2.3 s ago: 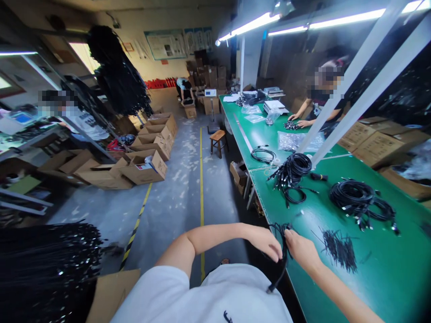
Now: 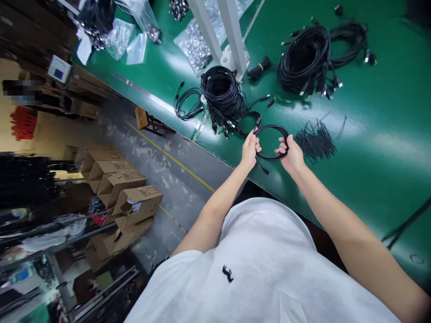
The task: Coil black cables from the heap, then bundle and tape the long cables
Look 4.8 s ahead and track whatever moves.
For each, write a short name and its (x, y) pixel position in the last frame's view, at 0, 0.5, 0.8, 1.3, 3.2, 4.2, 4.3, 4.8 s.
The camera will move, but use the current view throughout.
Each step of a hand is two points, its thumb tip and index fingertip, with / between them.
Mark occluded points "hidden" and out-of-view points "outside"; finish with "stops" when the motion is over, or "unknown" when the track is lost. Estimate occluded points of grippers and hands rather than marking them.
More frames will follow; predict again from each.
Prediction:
black cable: (271, 143) (253, 127) (258, 129) stops
black cable: hidden hidden hidden hidden (228, 260) (233, 259) (246, 265) (267, 289)
left hand: (253, 134)/(256, 129) (248, 135)/(242, 130) (250, 135)/(245, 130) (239, 166)/(241, 159) (221, 261)/(228, 258) (221, 254)/(230, 256) (247, 265)/(251, 266) (268, 279)/(269, 289)
right hand: (291, 130)/(280, 142) (265, 129)/(268, 131) (269, 127)/(272, 129) (328, 243)/(323, 240) (242, 282)/(247, 275) (274, 296)/(280, 294) (266, 302)/(271, 296) (277, 272)/(274, 266)

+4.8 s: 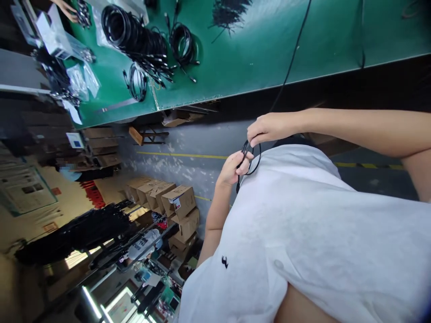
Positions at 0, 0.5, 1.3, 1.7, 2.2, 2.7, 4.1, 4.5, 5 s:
black cable: (250, 159) (216, 155) (212, 162) (250, 163) (224, 158) (217, 161) (247, 163) (245, 175) (227, 170)
left hand: (241, 148)/(249, 157) (208, 151)/(216, 149) (194, 161)/(200, 151) (237, 167)/(246, 174) (238, 159)/(243, 158) (206, 161)/(210, 161) (256, 170)/(258, 172) (240, 172)/(247, 173) (211, 165)/(218, 175)
right hand: (251, 141)/(251, 142) (279, 155)/(286, 155) unknown

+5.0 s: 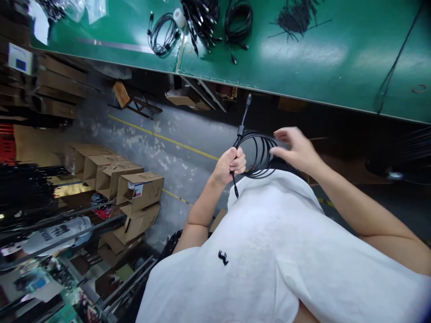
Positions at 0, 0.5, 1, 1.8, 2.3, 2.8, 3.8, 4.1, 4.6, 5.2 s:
black cable: (255, 154) (244, 148) (250, 130) (264, 93) (270, 84) (286, 89) (259, 119) (259, 118) (259, 92) (267, 81)
left hand: (239, 143)/(239, 158) (234, 141)/(233, 153) (241, 121)/(244, 136) (270, 88)/(268, 108) (276, 84)/(273, 99) (286, 87)/(289, 102) (261, 101)/(259, 109) (265, 93)/(260, 105) (261, 97)/(261, 78) (274, 89)/(261, 73)
right hand: (271, 145)/(270, 127) (243, 138)/(247, 141) (247, 122)/(248, 121) (319, 36)/(323, 42) (319, 46)/(323, 47) (280, 101)/(284, 104) (265, 99)/(255, 106) (264, 98)/(263, 104) (262, 84)/(261, 91) (268, 73)/(266, 80)

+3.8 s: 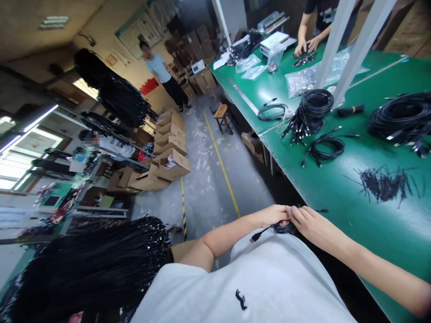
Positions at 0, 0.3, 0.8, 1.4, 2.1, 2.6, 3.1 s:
black cable: (284, 226) (285, 226) (302, 207) (316, 207) (307, 193) (330, 213) (339, 195)
left hand: (296, 216)/(290, 220) (304, 216)/(294, 218) (301, 212)/(312, 200) (315, 219)/(315, 197) (320, 215)/(320, 206) (330, 209)/(328, 218) (325, 176)/(330, 182)
right hand: (300, 219)/(290, 214) (301, 218)/(298, 218) (309, 204)/(305, 208) (321, 202)/(316, 205) (324, 212)/(320, 212) (333, 214)/(327, 222) (355, 189)/(354, 197)

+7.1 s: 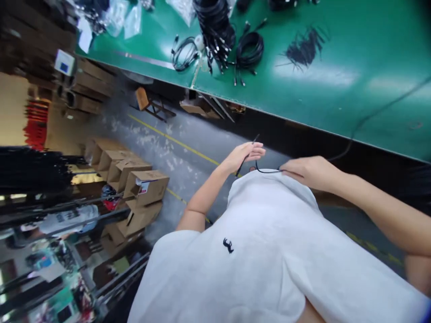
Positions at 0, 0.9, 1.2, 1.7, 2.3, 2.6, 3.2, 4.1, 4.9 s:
black cable: (258, 160) (243, 149) (222, 147) (237, 150) (272, 165) (266, 158) (232, 149) (236, 144) (240, 143)
left hand: (255, 144)/(260, 146) (235, 135)/(240, 145) (206, 135)/(214, 128) (237, 138)/(243, 140) (278, 152)/(279, 164) (265, 144)/(277, 146) (230, 131)/(237, 123) (236, 128)/(244, 124) (234, 130)/(240, 131)

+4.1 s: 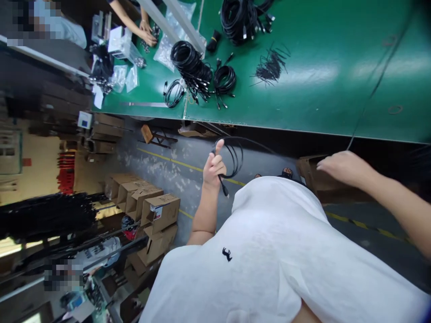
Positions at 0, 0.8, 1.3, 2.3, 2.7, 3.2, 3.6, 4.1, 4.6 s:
black cable: (230, 159) (233, 157) (271, 180) (242, 162) (245, 161) (253, 169) (241, 161) (235, 159) (238, 159)
left hand: (220, 149)/(226, 144) (219, 151)/(225, 151) (255, 179)/(257, 185) (222, 155)/(225, 160) (256, 161)/(256, 162) (265, 185)/(260, 186) (240, 158)/(241, 163) (223, 155)/(226, 162) (227, 154)/(228, 162)
right hand: (318, 165)/(318, 168) (317, 162)/(317, 167) (314, 143)/(315, 149) (323, 144)/(323, 144) (279, 176)/(281, 180) (261, 175)/(255, 170) (262, 167)/(259, 159) (239, 151)/(244, 152) (238, 151)/(244, 147)

